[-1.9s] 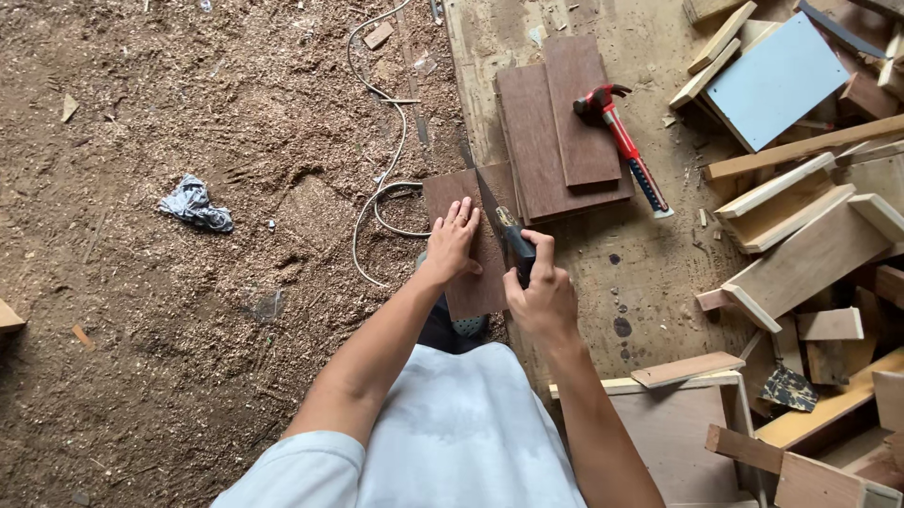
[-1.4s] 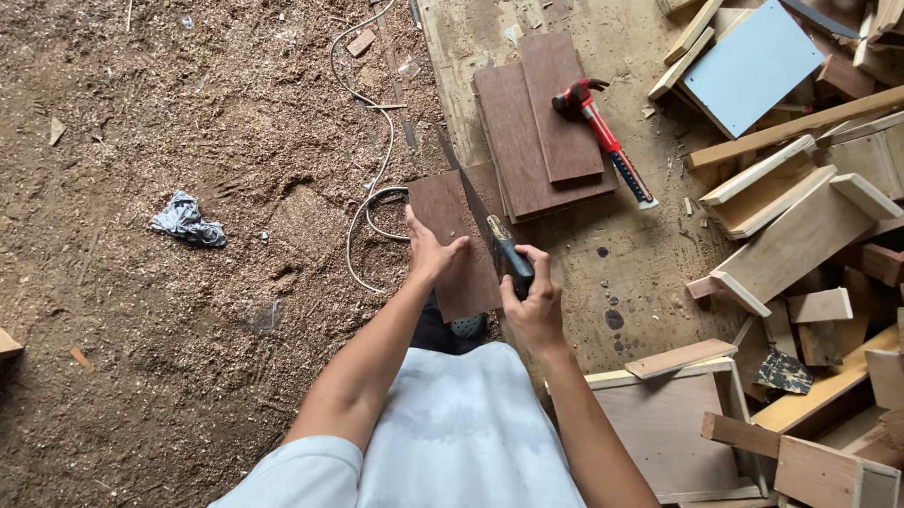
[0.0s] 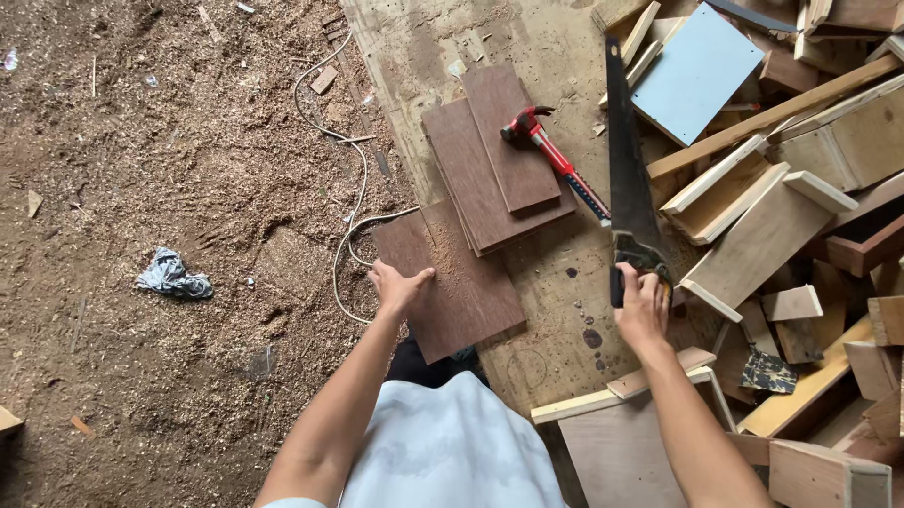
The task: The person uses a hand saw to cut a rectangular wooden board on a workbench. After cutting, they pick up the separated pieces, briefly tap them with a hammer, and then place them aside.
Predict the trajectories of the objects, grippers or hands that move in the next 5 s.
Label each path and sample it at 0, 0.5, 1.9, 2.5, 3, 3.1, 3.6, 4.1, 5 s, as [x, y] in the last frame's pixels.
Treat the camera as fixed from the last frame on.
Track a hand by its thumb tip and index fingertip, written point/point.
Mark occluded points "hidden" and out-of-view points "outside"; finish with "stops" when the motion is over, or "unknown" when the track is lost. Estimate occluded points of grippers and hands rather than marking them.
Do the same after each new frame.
hand saw with black handle: [630, 190] [631, 176] [631, 176] [631, 176] [631, 176] [631, 176] [631, 176] [618, 194] [472, 227]
brown wooden board with saw cut: [449, 281] [454, 286] [452, 286] [441, 278] [441, 278] [441, 278] [441, 278] [441, 278] [417, 295]
stack of brown wooden boards: [494, 164] [499, 169] [517, 219] [510, 225] stops
red claw hammer: [555, 158] [555, 158] [555, 158] [568, 149] [572, 165] [569, 163] [553, 183] [507, 184] [507, 184]
left hand: [432, 271]/[378, 260] [436, 274]/[374, 260] [454, 255]/[421, 210] [494, 258]/[491, 209] [529, 296]/[534, 245] [531, 295]/[536, 244] [542, 314]/[533, 270] [533, 280]/[533, 264] [426, 313]/[397, 274]
right hand: [620, 305]/[623, 264] [531, 227]/[521, 238] [538, 255]/[537, 278] [582, 205]/[590, 190] [568, 178]/[580, 167] [565, 173]/[574, 164] [549, 191]/[534, 183] [599, 282]/[606, 270] [516, 312]/[544, 302]

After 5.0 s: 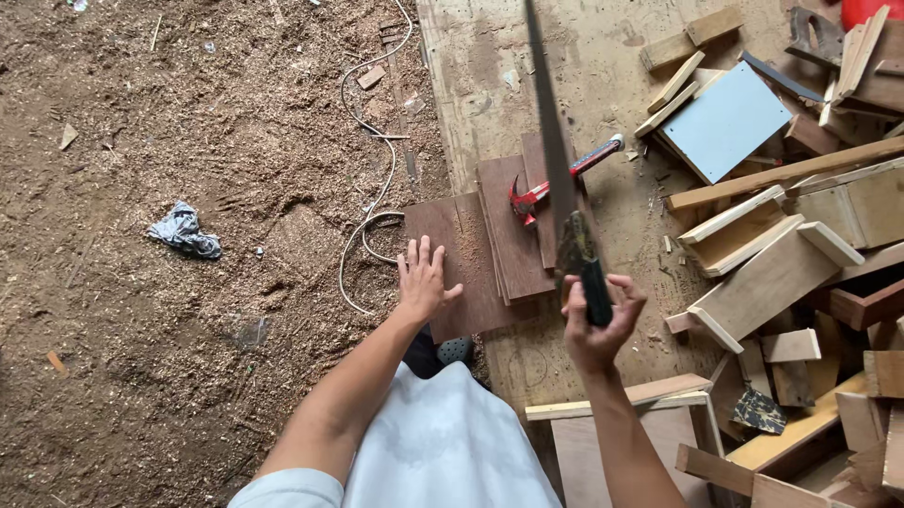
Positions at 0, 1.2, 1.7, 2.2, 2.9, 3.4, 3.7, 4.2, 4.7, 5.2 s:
hand saw with black handle: [564, 190] [473, 257] [476, 276] [456, 235] [448, 228] [454, 229] [454, 234] [449, 231] [460, 245] [453, 246]
brown wooden board with saw cut: [465, 264] [462, 267] [455, 264] [451, 264] [444, 259] [442, 255] [446, 259] stops
left hand: [461, 288]/[439, 246] [455, 268]/[440, 236] [448, 265]/[434, 235] [440, 268]/[426, 236] [458, 304]/[432, 233] stops
right hand: [575, 286]/[606, 278] [493, 318]/[509, 289] [503, 329]/[518, 312] [471, 292]/[490, 270] [470, 284]/[487, 260] [478, 283]/[497, 256] [477, 287]/[494, 262] [474, 263]/[493, 238] [496, 279]/[513, 250] [488, 296]/[504, 262]

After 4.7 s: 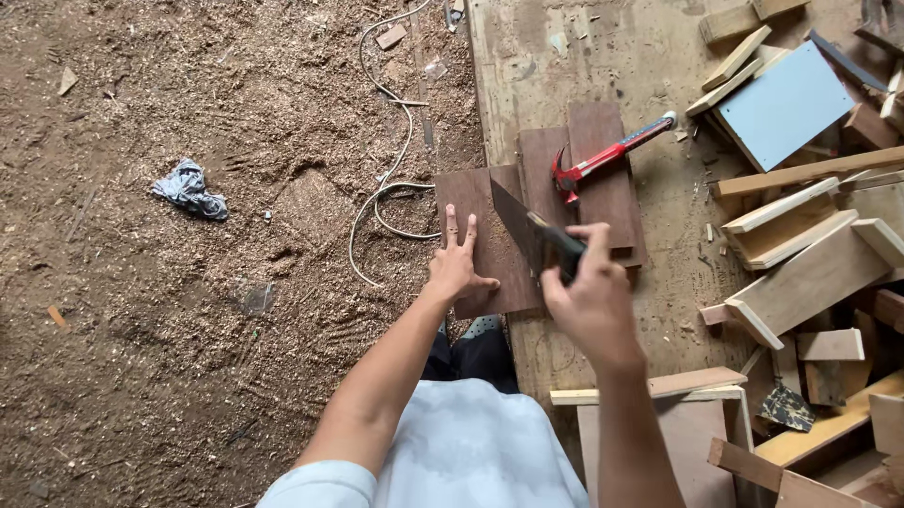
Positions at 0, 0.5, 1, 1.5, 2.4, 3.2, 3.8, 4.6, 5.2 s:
hand saw with black handle: [528, 233] [526, 235] [507, 207] [510, 206] [505, 198] [508, 222] [501, 196] [510, 218] [498, 196]
right hand: [556, 269]/[575, 239] [551, 287]/[569, 252] [525, 257]/[544, 231] [526, 260]/[547, 224] [515, 262]/[535, 225] [521, 278]/[537, 232] [507, 260]/[525, 219] [524, 255]/[542, 213] [506, 257]/[525, 219]

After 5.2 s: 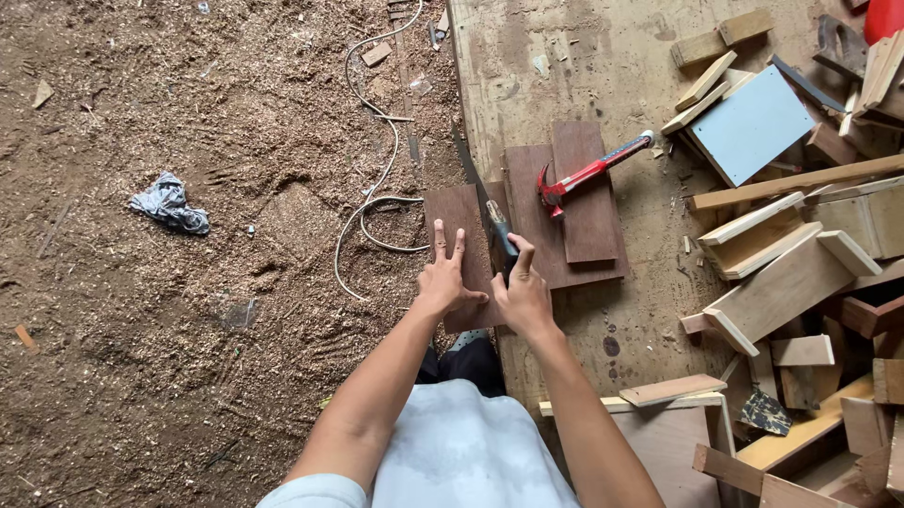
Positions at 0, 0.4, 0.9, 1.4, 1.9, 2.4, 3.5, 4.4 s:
hand saw with black handle: [487, 209] [513, 244] [501, 230] [488, 217] [508, 239] [517, 252] [489, 210] [500, 237]
right hand: [495, 269]/[514, 231] [543, 299]/[557, 252] [513, 272]/[526, 229] [494, 265]/[514, 227] [531, 295]/[546, 258] [546, 308]/[563, 261] [502, 248]/[518, 212] [521, 288]/[538, 240]

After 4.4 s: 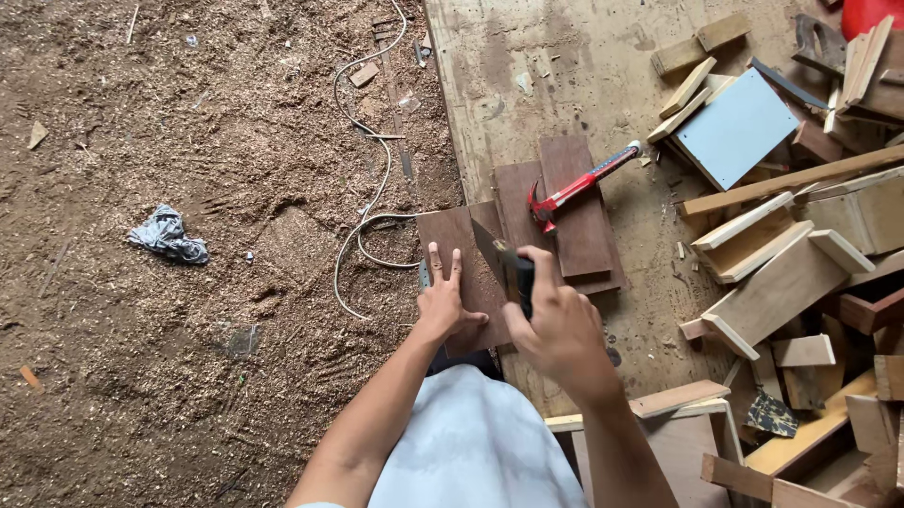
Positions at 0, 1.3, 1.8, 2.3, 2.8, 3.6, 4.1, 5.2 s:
hand saw with black handle: [497, 257] [490, 248] [483, 237] [511, 278] [487, 246] [514, 276] [484, 246] [497, 261]
left hand: [487, 326]/[456, 250] [484, 328]/[453, 252] [483, 330]/[453, 252] [483, 330]/[452, 254] [483, 330]/[451, 253] [478, 301]/[458, 242] stops
right hand: [519, 306]/[534, 259] [504, 291]/[520, 251] [495, 288]/[514, 249] [547, 333]/[558, 285] [507, 306]/[525, 267] [540, 316]/[547, 286] [496, 280]/[507, 252] [508, 282]/[520, 253]

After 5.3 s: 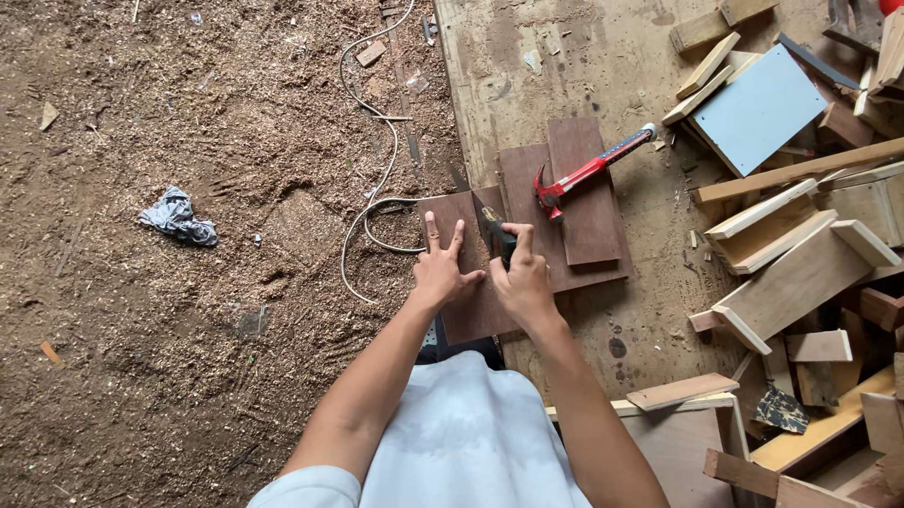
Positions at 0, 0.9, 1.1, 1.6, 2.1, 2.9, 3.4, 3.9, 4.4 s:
hand saw with black handle: [484, 220] [495, 234] [501, 247] [492, 228] [517, 263] [506, 248] [507, 261] [491, 229] [503, 244]
right hand: [496, 250]/[511, 219] [516, 265]/[529, 237] [518, 280]/[531, 247] [509, 255]/[523, 224] [545, 314]/[555, 278] [526, 286]/[538, 254] [525, 308]/[536, 271] [502, 264]/[518, 233] [518, 279]/[534, 249]

